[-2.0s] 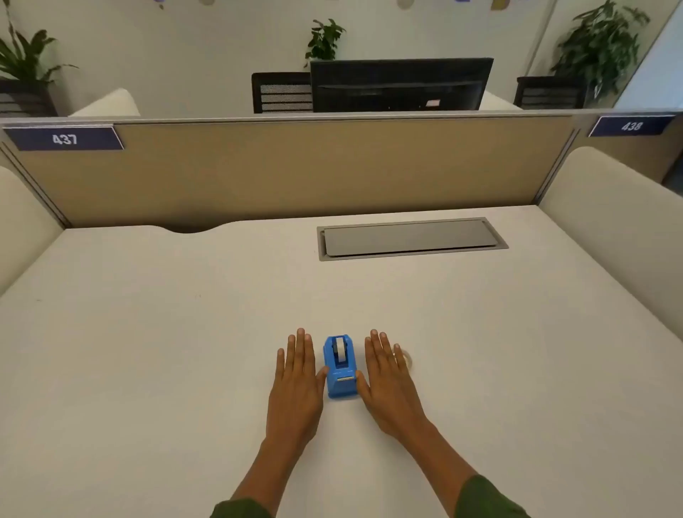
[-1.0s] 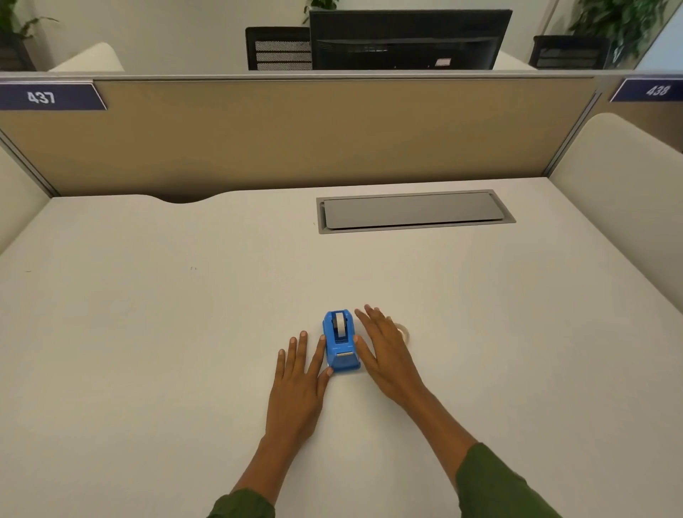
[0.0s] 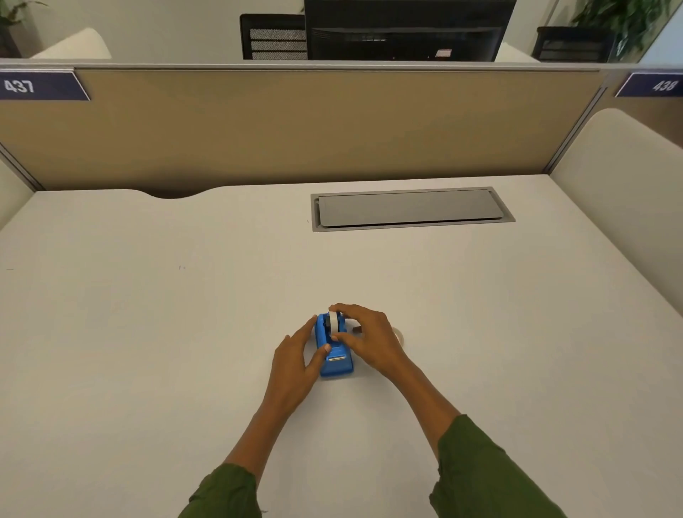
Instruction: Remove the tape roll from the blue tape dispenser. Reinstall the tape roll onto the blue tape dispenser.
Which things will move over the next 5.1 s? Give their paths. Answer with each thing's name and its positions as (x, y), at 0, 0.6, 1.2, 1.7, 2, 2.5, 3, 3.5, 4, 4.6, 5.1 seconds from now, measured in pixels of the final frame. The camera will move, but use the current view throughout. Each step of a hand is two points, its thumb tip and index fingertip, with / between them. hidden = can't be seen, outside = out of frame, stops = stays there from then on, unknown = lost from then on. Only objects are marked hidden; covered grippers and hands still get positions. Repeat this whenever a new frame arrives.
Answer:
small white tape roll: (334, 323) (335, 312) (340, 317) (363, 309) (372, 290) (357, 294) stops
larger clear tape roll: (399, 336) (399, 336) (399, 336) (399, 336) (399, 336) (399, 336) (395, 338) (392, 304) (371, 311) (365, 316) (347, 324)
black tape spindle: (329, 323) (330, 312) (336, 311) (340, 310) (339, 315) (333, 313) (343, 315) (351, 313) (356, 310) (355, 310) (353, 318)
left hand: (329, 343)/(314, 315) (320, 315)/(317, 298) (334, 325)/(335, 309) (336, 319)/(339, 306) (336, 323)/(334, 309) (332, 321)/(330, 308) (340, 322)/(339, 309) (349, 320)/(346, 304) (350, 315)/(348, 297) (351, 316)/(350, 299) (339, 325)/(342, 311)
right hand: (333, 334)/(332, 307) (334, 322)/(334, 292) (341, 331)/(338, 300) (358, 323)/(358, 299) (367, 303)/(375, 279) (356, 308)/(362, 282) (387, 368)/(374, 330) (383, 325)/(386, 289) (367, 328)/(367, 289) (363, 330)/(364, 295) (347, 338)/(349, 299)

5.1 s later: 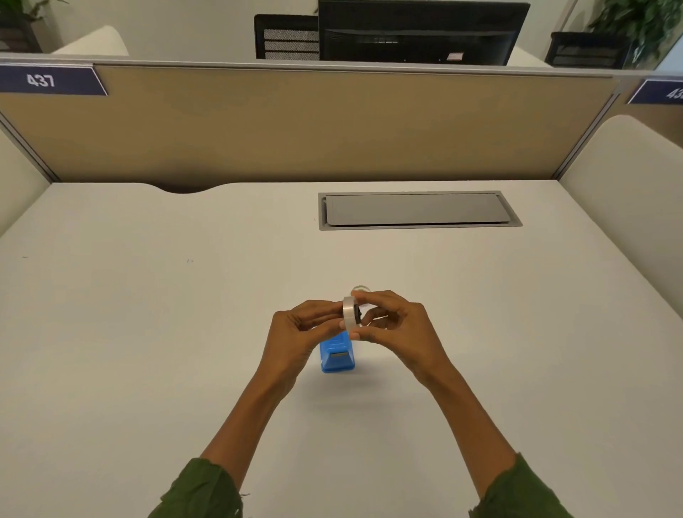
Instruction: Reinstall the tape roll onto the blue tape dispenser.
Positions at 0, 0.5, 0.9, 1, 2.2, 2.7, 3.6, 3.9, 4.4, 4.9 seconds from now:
larger clear tape roll: (350, 315) (335, 289) (333, 308) (336, 316) (335, 317) (335, 319) (334, 319) (333, 317) stops
black tape spindle: (356, 314) (337, 287) (334, 309) (336, 317) (331, 319) stops
left hand: (342, 321)/(345, 307) (331, 296)/(330, 281) (331, 315)/(328, 302) (331, 321)/(330, 309) (328, 324)/(323, 309) (326, 333)/(316, 308) (332, 331)/(322, 297) (336, 330)/(325, 297) (336, 329)/(324, 300) (335, 325)/(324, 296)
right hand: (349, 334)/(353, 296) (346, 296)/(343, 275) (337, 324)/(335, 287) (337, 332)/(334, 298) (332, 332)/(333, 303) (334, 335)/(338, 292) (335, 338)/(330, 301) (335, 326)/(333, 305) (336, 319)/(334, 306) (333, 318)/(333, 303)

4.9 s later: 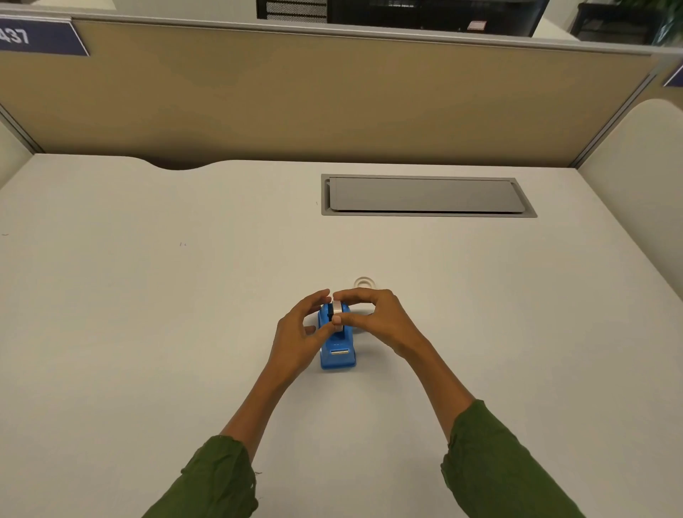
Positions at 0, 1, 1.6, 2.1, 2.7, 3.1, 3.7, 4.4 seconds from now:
right hand: (335, 313)/(336, 297) (342, 297)/(341, 290) (339, 303)/(339, 289) (341, 300)/(339, 299) (339, 304)/(339, 301) stops

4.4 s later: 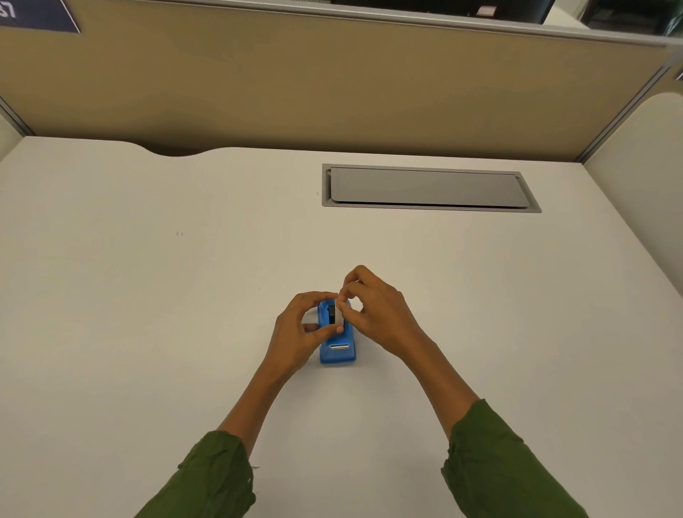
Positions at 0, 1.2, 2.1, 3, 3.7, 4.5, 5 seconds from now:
larger clear tape roll: (338, 312) (340, 312) (348, 323) (342, 316) stops
left hand: (340, 321)/(331, 294) (341, 322)/(338, 292) (332, 342)/(333, 303) (355, 362)/(333, 298) (354, 357)/(327, 295) stops
right hand: (340, 302)/(340, 299) (351, 312)/(344, 312) (352, 345)/(349, 349) (352, 335)/(349, 337) (351, 354)/(355, 348) (359, 354)/(353, 359) (370, 344)/(375, 316)

